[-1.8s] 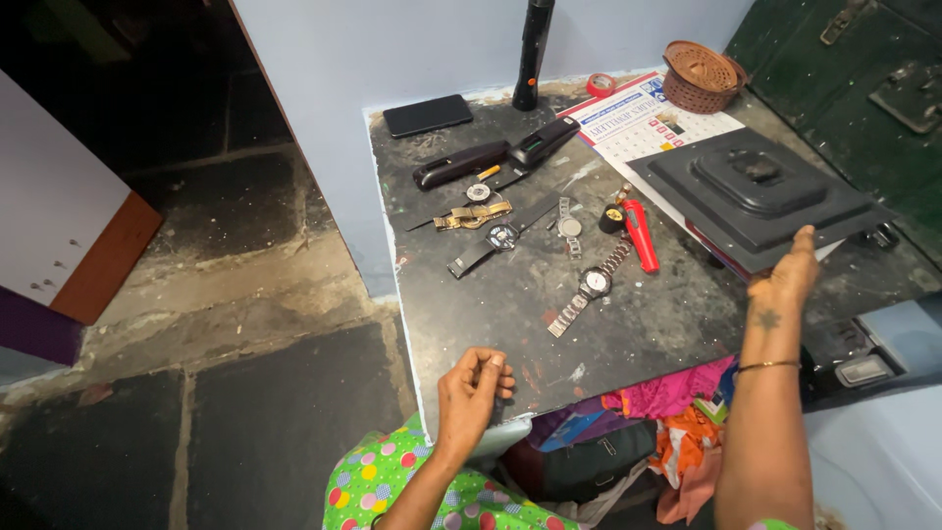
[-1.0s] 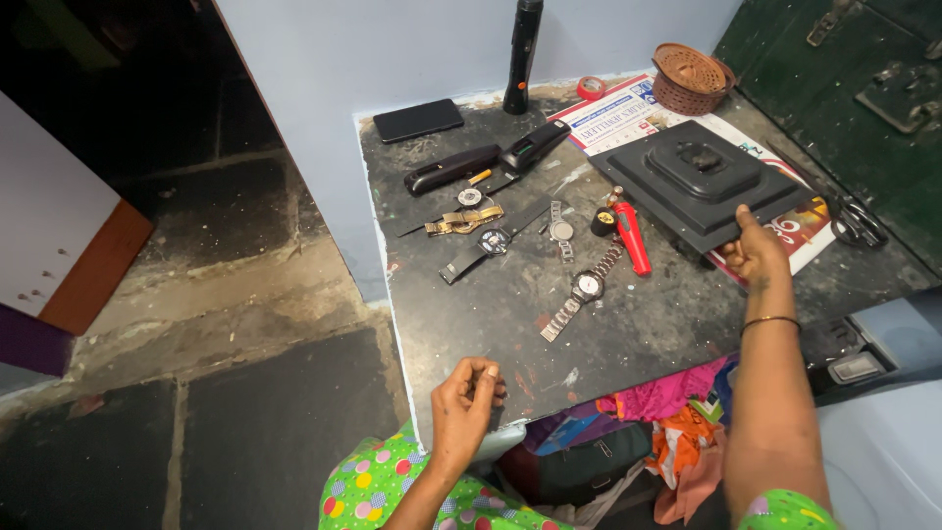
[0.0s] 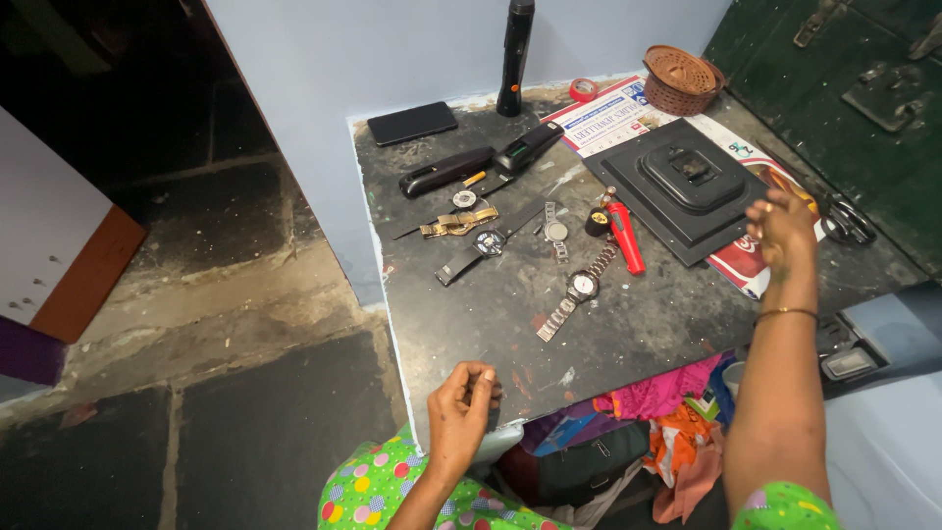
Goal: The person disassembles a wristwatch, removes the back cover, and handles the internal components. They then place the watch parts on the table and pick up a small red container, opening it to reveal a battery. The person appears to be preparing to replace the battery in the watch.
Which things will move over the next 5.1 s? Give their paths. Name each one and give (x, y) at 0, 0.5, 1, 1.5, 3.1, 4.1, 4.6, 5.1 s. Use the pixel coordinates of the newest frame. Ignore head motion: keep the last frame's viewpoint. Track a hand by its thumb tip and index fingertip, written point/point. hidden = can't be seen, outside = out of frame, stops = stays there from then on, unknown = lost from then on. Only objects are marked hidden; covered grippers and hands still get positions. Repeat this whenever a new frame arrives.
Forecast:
red trimmer body: (626, 238) (626, 238) (626, 238) (626, 238) (640, 227) (532, 194) (505, 213) (481, 259)
copper-coloured battery: (767, 208) (705, 163) (694, 169) (694, 176) (600, 225) stops
left hand: (489, 373)/(494, 375) (489, 374)/(493, 375) (490, 374)/(494, 375) (488, 373)/(493, 375) (489, 371)/(493, 374) (547, 203)/(528, 183) (520, 214)/(507, 202) (494, 263)/(480, 244)
right hand: (762, 200)/(769, 184) (698, 173)/(703, 157) (693, 182)/(691, 167) (691, 185)/(692, 170) (626, 231)/(664, 191) (535, 207)/(568, 154) (637, 158)/(635, 147) (601, 181)/(588, 171)

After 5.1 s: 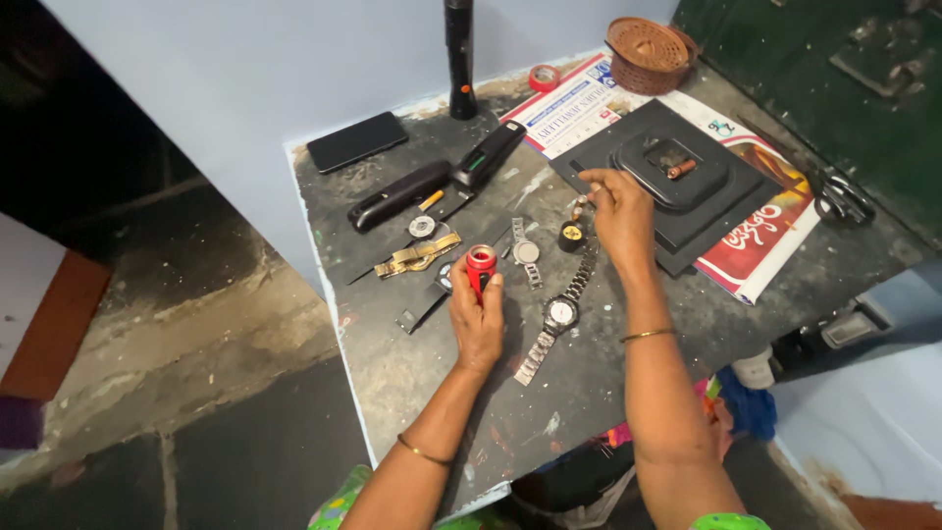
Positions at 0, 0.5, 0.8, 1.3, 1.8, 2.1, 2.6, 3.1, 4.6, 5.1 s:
red trimmer body: (480, 271) (441, 298) (466, 302) (474, 280) (474, 274) (460, 297) (416, 456) (416, 472) stops
gold AA battery: (578, 212) (578, 212) (578, 212) (545, 245) (572, 222) (574, 235) (452, 429) outside outside outside
left hand: (493, 275)/(478, 256) (458, 302)/(440, 283) (484, 300)/(463, 277) (490, 285)/(468, 260) (488, 283)/(465, 257) (472, 308)/(450, 285) (432, 476)/(412, 436) (429, 494)/(407, 459) (437, 492)/(416, 453) (437, 492)/(418, 453)
right hand: (598, 186)/(585, 177) (568, 213)/(546, 195) (559, 231)/(529, 203) (558, 231)/(549, 219) (590, 201)/(596, 182) (601, 213)/(605, 197) (527, 351)/(538, 325) (472, 447)/(479, 426) (439, 484)/(446, 440) (437, 485)/(444, 445)

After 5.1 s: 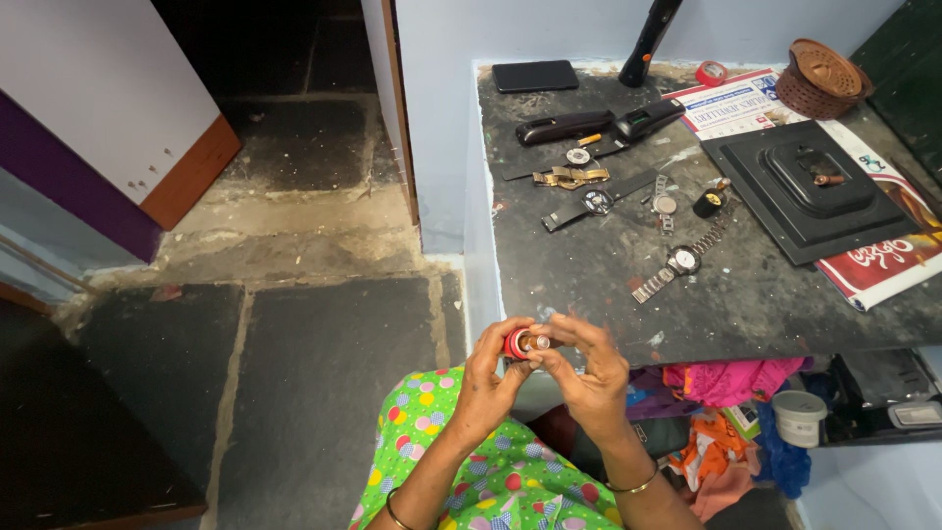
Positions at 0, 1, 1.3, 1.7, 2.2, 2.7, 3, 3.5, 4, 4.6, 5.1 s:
gold AA battery: (536, 343) (579, 311) (569, 313) (548, 329) (541, 336) (532, 341) hidden hidden hidden hidden hidden
gold AA battery: (720, 184) (720, 184) (720, 184) (720, 184) (720, 184) (720, 184) (720, 184) (720, 184) (720, 184) (728, 178) (729, 156)
right hand: (541, 351)/(558, 317) (594, 299)/(587, 296) (582, 320)/(573, 299) (571, 331)/(581, 303) (547, 343)/(551, 327) (540, 343)/(537, 333) (541, 339)/(538, 331) (587, 298)/(584, 288) (712, 190)/(739, 174) (708, 180)/(726, 178) (730, 146)/(739, 159)

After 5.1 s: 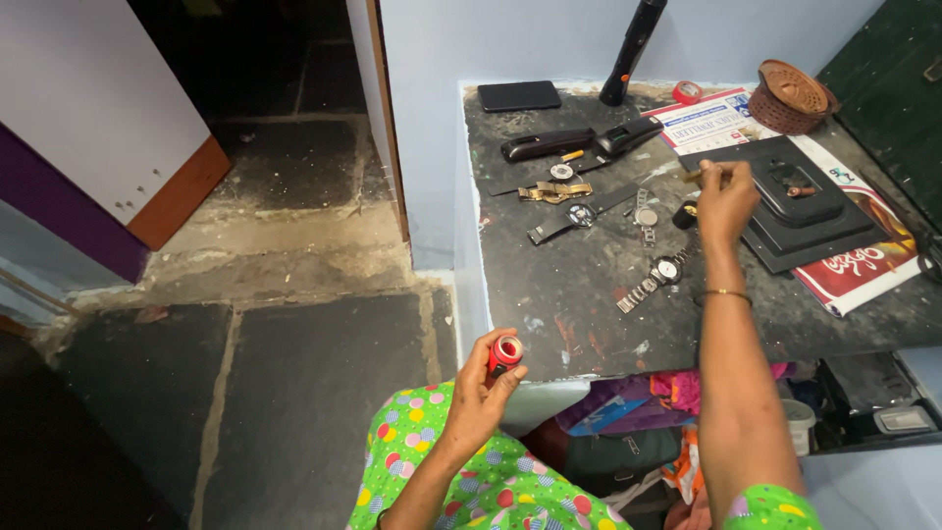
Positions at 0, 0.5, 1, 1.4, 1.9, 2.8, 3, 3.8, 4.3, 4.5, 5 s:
gold AA battery: (698, 174) (605, 291) (552, 337) (543, 352) (540, 361) (548, 353) (553, 355) (522, 368) (514, 367) (514, 365) (509, 359)
right hand: (706, 161)/(715, 174) (620, 270)/(617, 271) (550, 343)/(541, 322) (542, 353)/(533, 336) (540, 357)/(533, 344) (549, 359)/(555, 329) (554, 360)/(564, 328) (532, 371)/(537, 350) (527, 369)/(529, 349) (524, 367)/(524, 350) (556, 335)/(553, 323)

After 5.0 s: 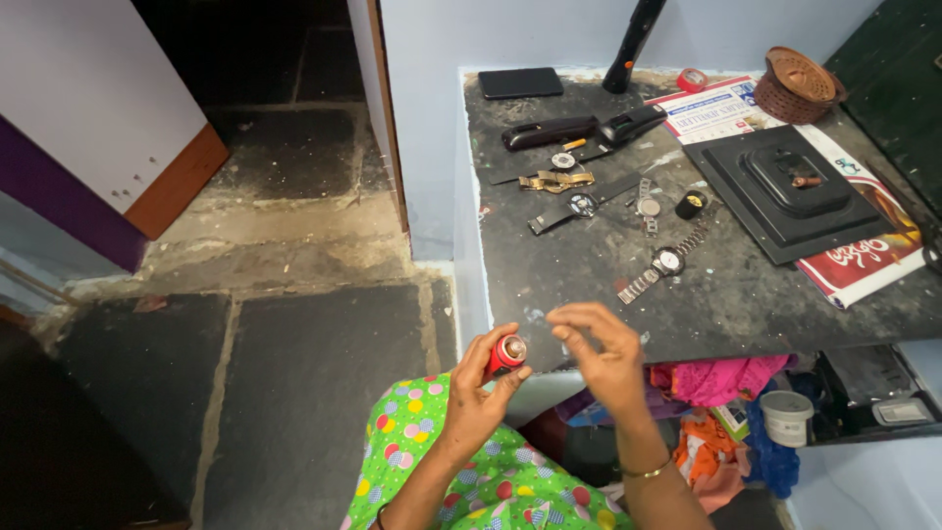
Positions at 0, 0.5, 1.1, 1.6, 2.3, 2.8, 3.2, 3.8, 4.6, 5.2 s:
black trimmer head cap: (689, 205) (689, 205) (698, 203) (651, 204) (532, 316) (526, 320) (524, 322) (525, 326) stops
right hand: (559, 327)/(557, 315) (684, 223)/(710, 200) (677, 213)/(703, 190) (639, 212)/(649, 190) (545, 336)/(531, 299) (540, 335)/(521, 303) (538, 335)/(520, 306) (539, 339)/(521, 306) (541, 341)/(518, 311) (552, 337)/(520, 319)

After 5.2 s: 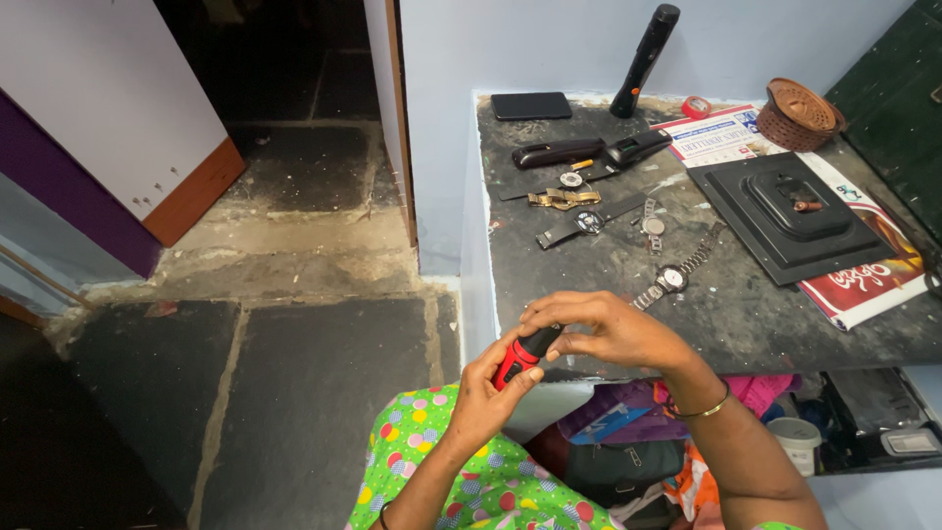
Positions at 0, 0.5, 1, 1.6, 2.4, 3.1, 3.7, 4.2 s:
red trimmer body: (514, 364) (514, 365) (517, 363) (539, 293) (526, 269) (529, 273) (532, 275) (535, 278)
black trimmer head cap: (539, 339) (539, 341) (542, 341) (561, 272) (556, 249) (558, 253) (561, 258) (562, 264)
left hand: (540, 373)/(526, 327) (540, 372)/(525, 328) (542, 369)/(528, 325) (555, 300)/(544, 264) (553, 269)/(537, 239) (555, 276)/(540, 246) (562, 278)/(543, 245) (566, 281)/(549, 246)
right hand: (557, 350)/(526, 331) (556, 353)/(526, 332) (557, 352)/(531, 329) (566, 285)/(554, 262) (560, 258)/(548, 238) (560, 260)/(547, 245) (557, 256)/(555, 248) (556, 252)/(559, 255)

